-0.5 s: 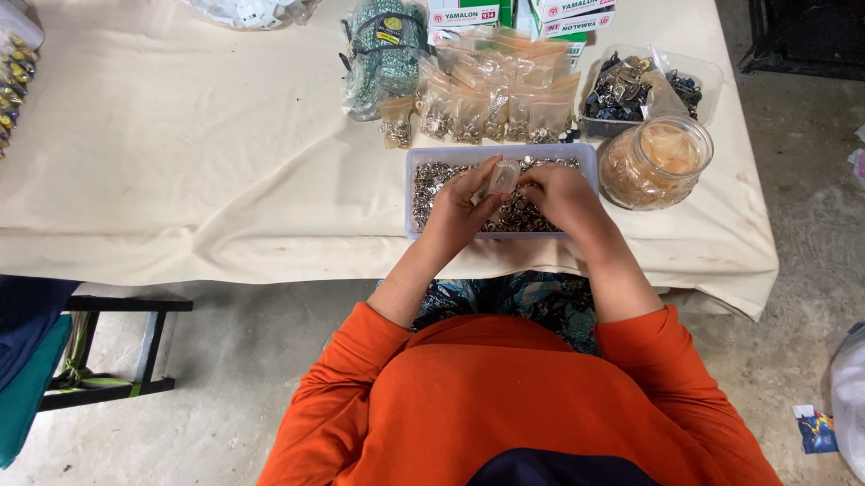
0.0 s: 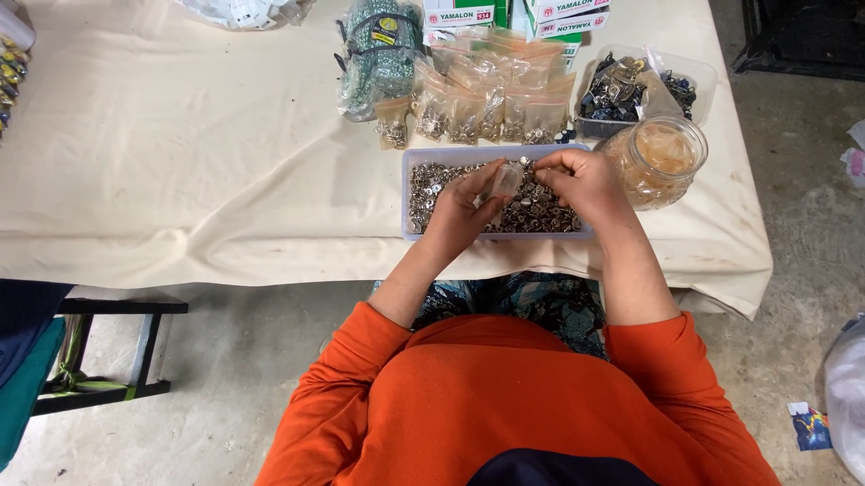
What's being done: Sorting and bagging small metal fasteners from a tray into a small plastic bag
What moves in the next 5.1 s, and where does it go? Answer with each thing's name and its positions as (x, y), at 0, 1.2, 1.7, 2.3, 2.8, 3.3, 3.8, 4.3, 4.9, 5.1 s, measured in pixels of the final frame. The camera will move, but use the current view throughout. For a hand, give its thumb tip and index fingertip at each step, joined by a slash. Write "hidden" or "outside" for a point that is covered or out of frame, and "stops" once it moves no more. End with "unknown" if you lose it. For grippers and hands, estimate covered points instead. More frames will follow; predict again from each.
small clear plastic bag: (506, 182) (511, 188) (508, 186) (511, 188) (508, 189) (502, 185) (501, 185) (496, 187) (493, 186) (488, 182)
left hand: (515, 198)/(509, 159) (523, 206)/(516, 167) (517, 202)/(509, 163) (515, 205)/(512, 166) (517, 207)/(512, 166) (509, 199)/(502, 161) (505, 198)/(499, 159) (505, 204)/(500, 165) (500, 201)/(493, 163) (497, 198)/(489, 160)
right hand: (543, 177)/(536, 167) (523, 172)/(519, 164) (536, 189)/(530, 182) (530, 188)/(518, 160) (520, 187)/(510, 181) (520, 211)/(518, 201) (534, 177)/(529, 169) (513, 178)/(500, 169) (517, 207)/(510, 182) (513, 206)/(508, 197)

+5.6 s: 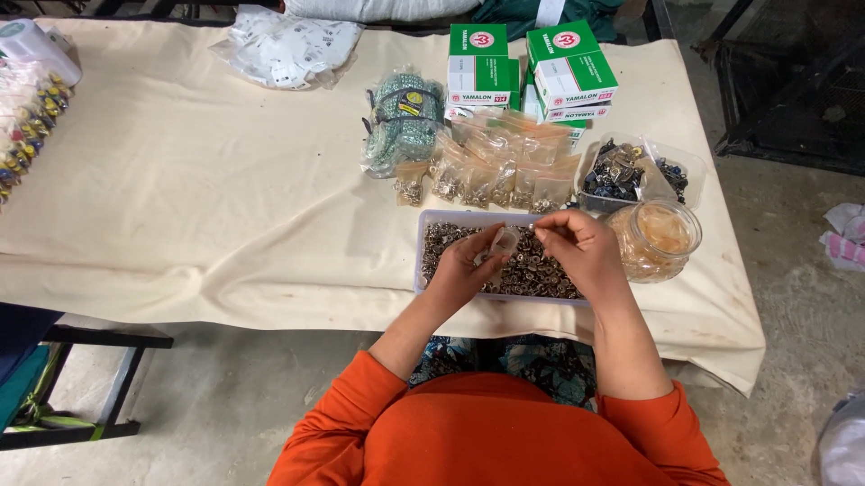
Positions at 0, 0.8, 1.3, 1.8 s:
small clear plastic bag: (503, 243) (505, 245) (510, 251) (526, 262)
left hand: (512, 260)/(505, 224) (514, 261)/(507, 225) (516, 266)/(511, 231) (519, 286)/(530, 257)
right hand: (540, 234)/(538, 227) (539, 266)/(536, 267) (527, 249)/(520, 236) (528, 245)/(530, 243)

